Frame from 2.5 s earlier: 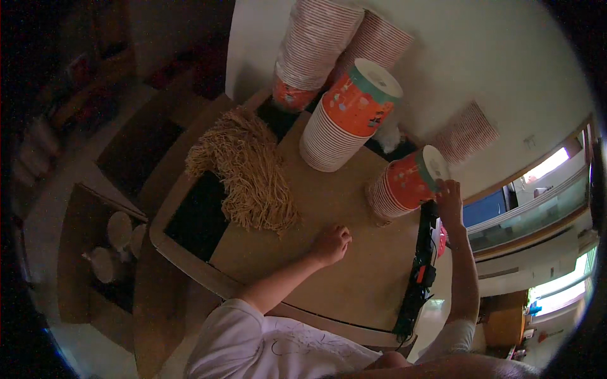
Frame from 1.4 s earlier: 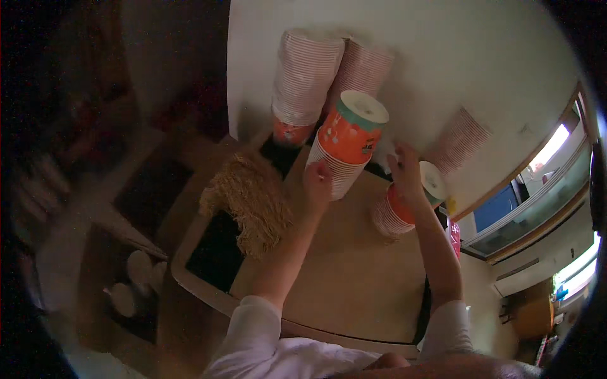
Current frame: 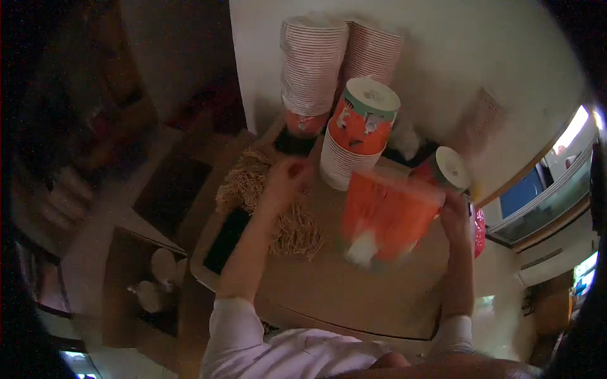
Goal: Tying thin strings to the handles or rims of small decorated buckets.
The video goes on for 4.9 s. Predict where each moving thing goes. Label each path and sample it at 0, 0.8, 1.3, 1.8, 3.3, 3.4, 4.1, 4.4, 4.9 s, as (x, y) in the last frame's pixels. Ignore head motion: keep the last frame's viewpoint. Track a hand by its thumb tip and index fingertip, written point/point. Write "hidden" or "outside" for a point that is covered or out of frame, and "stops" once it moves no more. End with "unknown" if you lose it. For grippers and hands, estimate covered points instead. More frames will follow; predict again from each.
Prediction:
orange and teal paper bucket: (389, 216) (384, 264) stops
left hand: (308, 170)/(306, 166) (289, 248)/(290, 242) (328, 313)/(327, 304) (380, 358)/(380, 354) (391, 322)/(391, 318) stops
right hand: (446, 197)/(435, 195) (422, 374)/(422, 377) unknown

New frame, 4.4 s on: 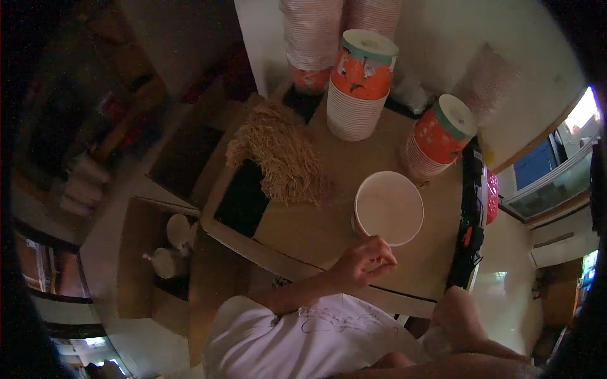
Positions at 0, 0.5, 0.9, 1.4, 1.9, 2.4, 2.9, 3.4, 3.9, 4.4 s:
thin tan string: hidden hidden hidden hidden hidden hidden (384, 260) (379, 257) (451, 276) hidden
left hand: (391, 268)/(391, 265) (392, 270)/(393, 266) (393, 268)/(393, 266) (394, 270)/(393, 267) (390, 262)/(389, 256) (383, 337)/(411, 319) (399, 333)/(417, 348) (421, 343)/(441, 346) (365, 294)/(377, 308) (382, 305)/(397, 332)

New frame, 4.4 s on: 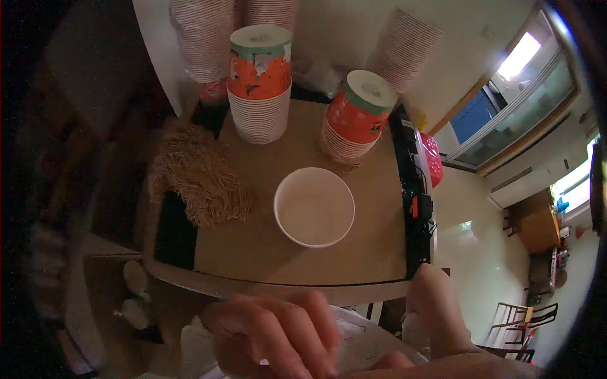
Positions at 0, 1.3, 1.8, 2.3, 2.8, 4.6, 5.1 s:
orange and teal paper bucket: (314, 208) (309, 235) (303, 235) (312, 230) (321, 245) (325, 244) (327, 244)
left hand: (258, 358)/(296, 376) (299, 196)/(301, 193) (312, 195)/(315, 189) (269, 238)/(261, 226) (299, 214)/(299, 206) (292, 216)/(301, 208) (294, 214)/(301, 209)

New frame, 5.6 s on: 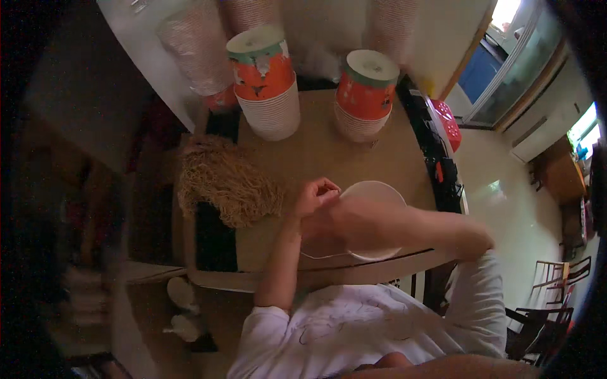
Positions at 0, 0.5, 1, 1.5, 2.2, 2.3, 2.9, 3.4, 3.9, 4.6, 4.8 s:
orange and teal paper bucket: (373, 220) (383, 233) (375, 237) (373, 234) (375, 231) (375, 232) (377, 229) (377, 229) (375, 226) (370, 231) (370, 231)
thin tan string: (322, 256) (340, 195) (350, 196) (362, 184) (359, 189) (359, 187) (358, 187) (359, 185) (349, 191) (351, 186) (355, 186)
left hand: (332, 191)/(334, 189) (343, 197)/(342, 195) (352, 198)/(345, 201) (358, 191)/(359, 193) (357, 190)/(355, 193) (356, 191)/(354, 193) (356, 191)/(355, 193) (356, 187)/(357, 190) (341, 200)/(341, 196) (347, 192)/(346, 191) (349, 193)/(350, 193)
right hand: (327, 232)/(315, 222) (349, 196)/(352, 194) (356, 193)/(356, 192) (365, 169)/(363, 166) (364, 185)/(362, 181) (365, 184)/(363, 178) (364, 183)/(363, 180) (362, 183)/(358, 176) (360, 184)/(358, 182) (357, 178)/(355, 178) (359, 177)/(358, 179)

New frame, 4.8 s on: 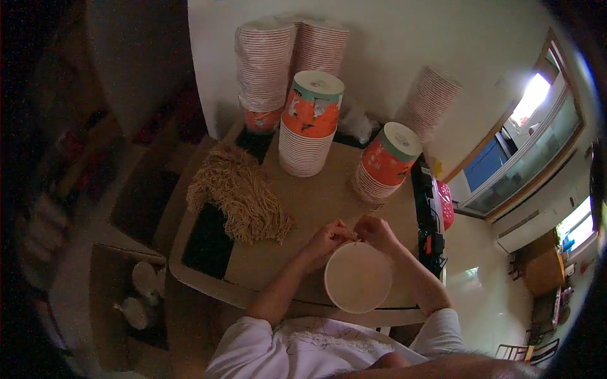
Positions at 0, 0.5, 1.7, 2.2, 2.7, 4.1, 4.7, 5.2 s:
right hand: (360, 230)/(359, 231) (361, 236)/(361, 235) (359, 241)/(357, 236) (357, 236)/(356, 236) (354, 237)/(356, 236) (351, 242)/(353, 242) stops

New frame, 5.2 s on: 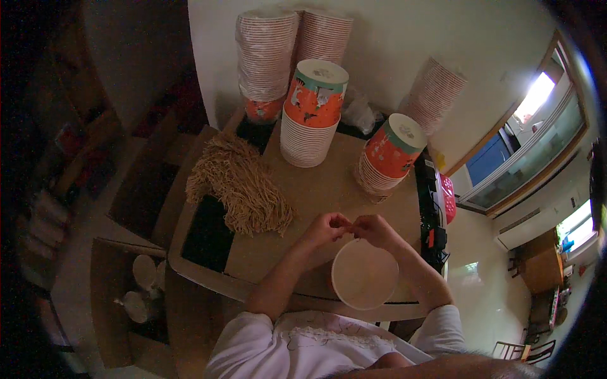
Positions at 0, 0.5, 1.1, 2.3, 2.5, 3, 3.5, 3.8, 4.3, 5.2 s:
orange and teal paper bucket: (364, 274) (366, 273) (367, 273) (356, 279) (355, 284) (349, 283) (357, 287) stops
thin tan string: (353, 228) (354, 227) (349, 224) (360, 235) (360, 236) (355, 239) (357, 241) (357, 244) (355, 251) (355, 242)
left hand: (351, 229)/(349, 227) (338, 225)/(335, 221) (342, 222)/(343, 223) (356, 234)/(356, 236) (355, 231)/(355, 234) (348, 214)/(356, 217) (354, 204)/(363, 207) (359, 216)/(366, 220) (359, 238)/(364, 243) (351, 206)/(357, 213)
right hand: (352, 230)/(356, 233) (361, 229)/(361, 230) (359, 229)/(359, 231) (361, 245)/(362, 239) (365, 246)/(365, 240) (363, 251)/(363, 246) (365, 248)/(363, 252) (365, 249)/(363, 248) (363, 253)/(359, 253) (373, 262)/(374, 256)

